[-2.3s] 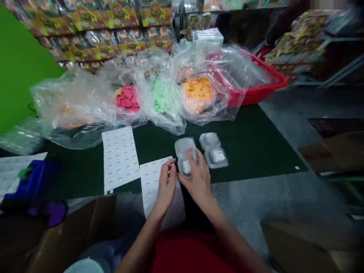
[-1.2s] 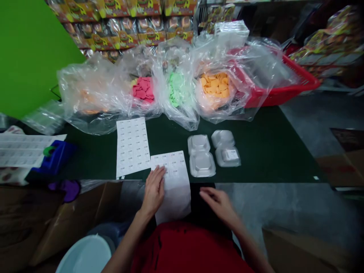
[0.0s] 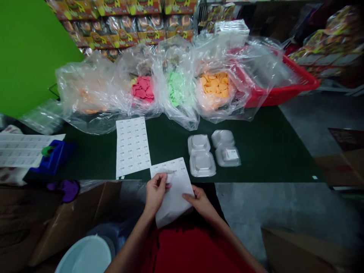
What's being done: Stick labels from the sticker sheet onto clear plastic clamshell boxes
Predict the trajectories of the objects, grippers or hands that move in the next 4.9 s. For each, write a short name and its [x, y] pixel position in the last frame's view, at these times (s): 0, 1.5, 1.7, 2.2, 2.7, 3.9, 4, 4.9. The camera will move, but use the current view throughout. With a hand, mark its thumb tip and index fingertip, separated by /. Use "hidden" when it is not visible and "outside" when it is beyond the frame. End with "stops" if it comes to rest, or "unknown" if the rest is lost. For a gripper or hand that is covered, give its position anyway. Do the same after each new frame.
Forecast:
white sticker sheet: [172, 191] [175, 186] [175, 186] [175, 186] [175, 186] [170, 193] [169, 193] [164, 185]
clear plastic clamshell box: [201, 155] [201, 155] [201, 155] [200, 154] [208, 149] [226, 147] stops
small white label: [170, 174] [204, 160] [204, 160] [203, 160] [218, 157] [232, 154] stops
left hand: [168, 174]/[169, 179] [202, 155]/[200, 144] [202, 156]/[200, 146] [191, 153]/[187, 145] [182, 162]/[181, 157] [166, 189]/[169, 183] [169, 190]/[169, 184] [166, 183]/[169, 176]
right hand: [182, 194]/[179, 191] [230, 170]/[224, 166] [222, 167]/[217, 158] [202, 164]/[203, 155] [209, 161]/[217, 145] [175, 199]/[174, 191] unknown

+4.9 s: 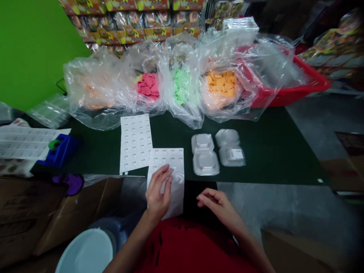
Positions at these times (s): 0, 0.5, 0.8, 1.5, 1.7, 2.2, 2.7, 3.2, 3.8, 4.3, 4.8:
white sticker sheet: [167, 182] [167, 183] [167, 183] [167, 183] [167, 183] [167, 183] [167, 183] [167, 183] [163, 191] [165, 191] [169, 191]
clear plastic clamshell box: [205, 154] [205, 154] [205, 154] [205, 154] [205, 154] [203, 151] [229, 144] [232, 147] stops
small white label: [175, 176] [196, 187] [202, 158] [205, 160] [206, 159] [207, 159] [237, 155] stops
small white label: hidden hidden hidden hidden hidden hidden hidden hidden hidden [153, 184] [150, 177]
left hand: [170, 180]/[172, 173] [193, 180]/[194, 179] [200, 156]/[198, 158] [204, 155]/[197, 139] [205, 156]/[198, 141] [187, 160]/[189, 155] [188, 162]/[187, 156] [163, 168]/[165, 162] [154, 187]/[158, 179] [155, 192]/[158, 190] [146, 174]/[149, 175]
right hand: [195, 195]/[197, 202] [199, 186]/[201, 190] [232, 169]/[226, 162] [217, 166]/[211, 160] [215, 166]/[208, 162] [197, 164]/[210, 144] [221, 161]/[235, 142] [229, 164]/[239, 150] [168, 204]/[162, 192] [171, 204]/[165, 199] [176, 199]/[173, 191]

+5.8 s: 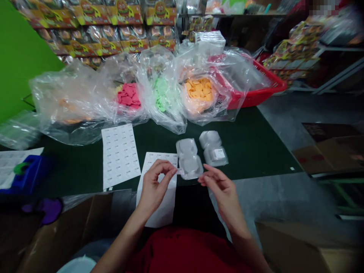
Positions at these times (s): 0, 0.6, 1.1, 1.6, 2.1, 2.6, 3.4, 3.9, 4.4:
white sticker sheet: [157, 189] [157, 189] [157, 189] [157, 189] [157, 189] [159, 194] [155, 201] [155, 198] [152, 196]
clear plastic clamshell box: [189, 159] [189, 159] [189, 159] [187, 156] [216, 144] [213, 147] stops
small white label: [180, 171] [191, 163] [192, 163] [188, 164] [223, 152] [219, 153] stops
left hand: [175, 169]/[175, 173] [190, 159]/[180, 142] [190, 162]/[188, 149] [170, 168]/[165, 159] [159, 172]/[158, 166] [159, 187]/[161, 173] [167, 184]/[172, 185] [164, 180]/[167, 182] [161, 185]/[166, 181]
right hand: [204, 176]/[203, 167] [217, 168]/[215, 165] [198, 171]/[191, 165] [180, 169]/[189, 147] [210, 156]/[217, 140] [194, 194]/[193, 195] [170, 192]/[170, 197] [169, 188]/[167, 190] [173, 186]/[172, 191]

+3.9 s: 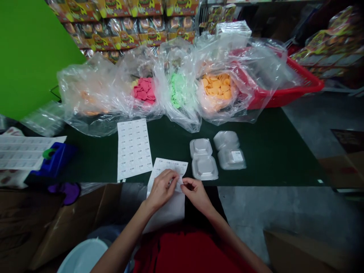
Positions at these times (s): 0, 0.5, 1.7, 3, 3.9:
clear plastic clamshell box: [204, 159] [204, 159] [204, 159] [207, 155] [221, 153]
small white label: [179, 180] [184, 176] [208, 164] [216, 163] [230, 164]
left hand: [177, 177]/[179, 180] [175, 182]/[180, 180] [204, 159]/[193, 143] [188, 166]/[187, 159] [218, 166]/[214, 165]
right hand: [181, 186]/[179, 188] [188, 185]/[186, 191] [228, 171]/[223, 168] [208, 166]/[218, 149] [228, 170]/[229, 152]

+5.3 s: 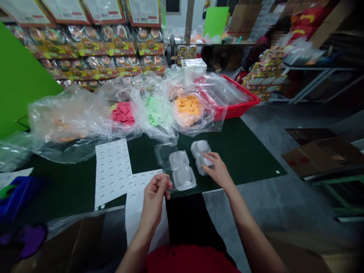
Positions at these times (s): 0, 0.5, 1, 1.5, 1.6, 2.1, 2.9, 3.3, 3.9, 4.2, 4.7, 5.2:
white sticker sheet: [147, 209] [147, 209] [151, 215] [152, 218] [152, 217] [155, 214] [151, 210] stops
clear plastic clamshell box: [166, 164] [182, 169] [183, 170] [183, 170] [183, 170] [183, 170] [183, 170] [183, 170] [183, 170] [183, 170] [182, 166] [204, 156]
small white label: hidden hidden hidden hidden hidden [149, 190] [175, 201] [185, 172] [185, 175] [185, 174] [188, 174] [210, 161]
left hand: [169, 177]/[169, 178] [175, 179]/[172, 178] [159, 199]/[160, 186] [160, 207]/[163, 203] [159, 206]/[163, 202] [145, 190]/[146, 194] [172, 196]/[173, 201] [181, 169]/[179, 168] [183, 172]/[173, 160] [182, 173]/[172, 160] [167, 182]/[163, 176] [164, 180]/[164, 175]
right hand: [203, 165]/[201, 154] [179, 184]/[176, 171] [167, 208]/[165, 207] [159, 208]/[157, 207] [158, 210]/[156, 209] [165, 206]/[166, 204] [177, 199]/[179, 203] [208, 176]/[205, 173] [192, 178]/[188, 173] [191, 178]/[186, 176] [178, 180]/[188, 160] [202, 165]/[208, 152]

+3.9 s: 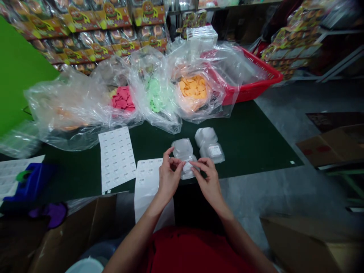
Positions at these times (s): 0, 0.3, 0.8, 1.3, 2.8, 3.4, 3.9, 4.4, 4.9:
white sticker sheet: [154, 196] [154, 196] [154, 196] [154, 196] [153, 204] stops
clear plastic clamshell box: [185, 158] [185, 158] [184, 156] [208, 145] stops
small white label: [187, 165] [186, 164] [190, 163] [214, 151] stops
left hand: [184, 161]/[174, 149] [183, 162]/[172, 149] [168, 172]/[165, 166] [164, 170]/[165, 165] [157, 175]/[161, 179] [162, 181]/[166, 178] stops
right hand: [194, 168]/[189, 163] [192, 168]/[188, 166] [180, 170]/[190, 149] [206, 155]/[213, 140] [164, 188]/[160, 188] [164, 187]/[161, 188] [164, 186]/[161, 187] [164, 187]/[162, 188] [164, 188]/[163, 190]

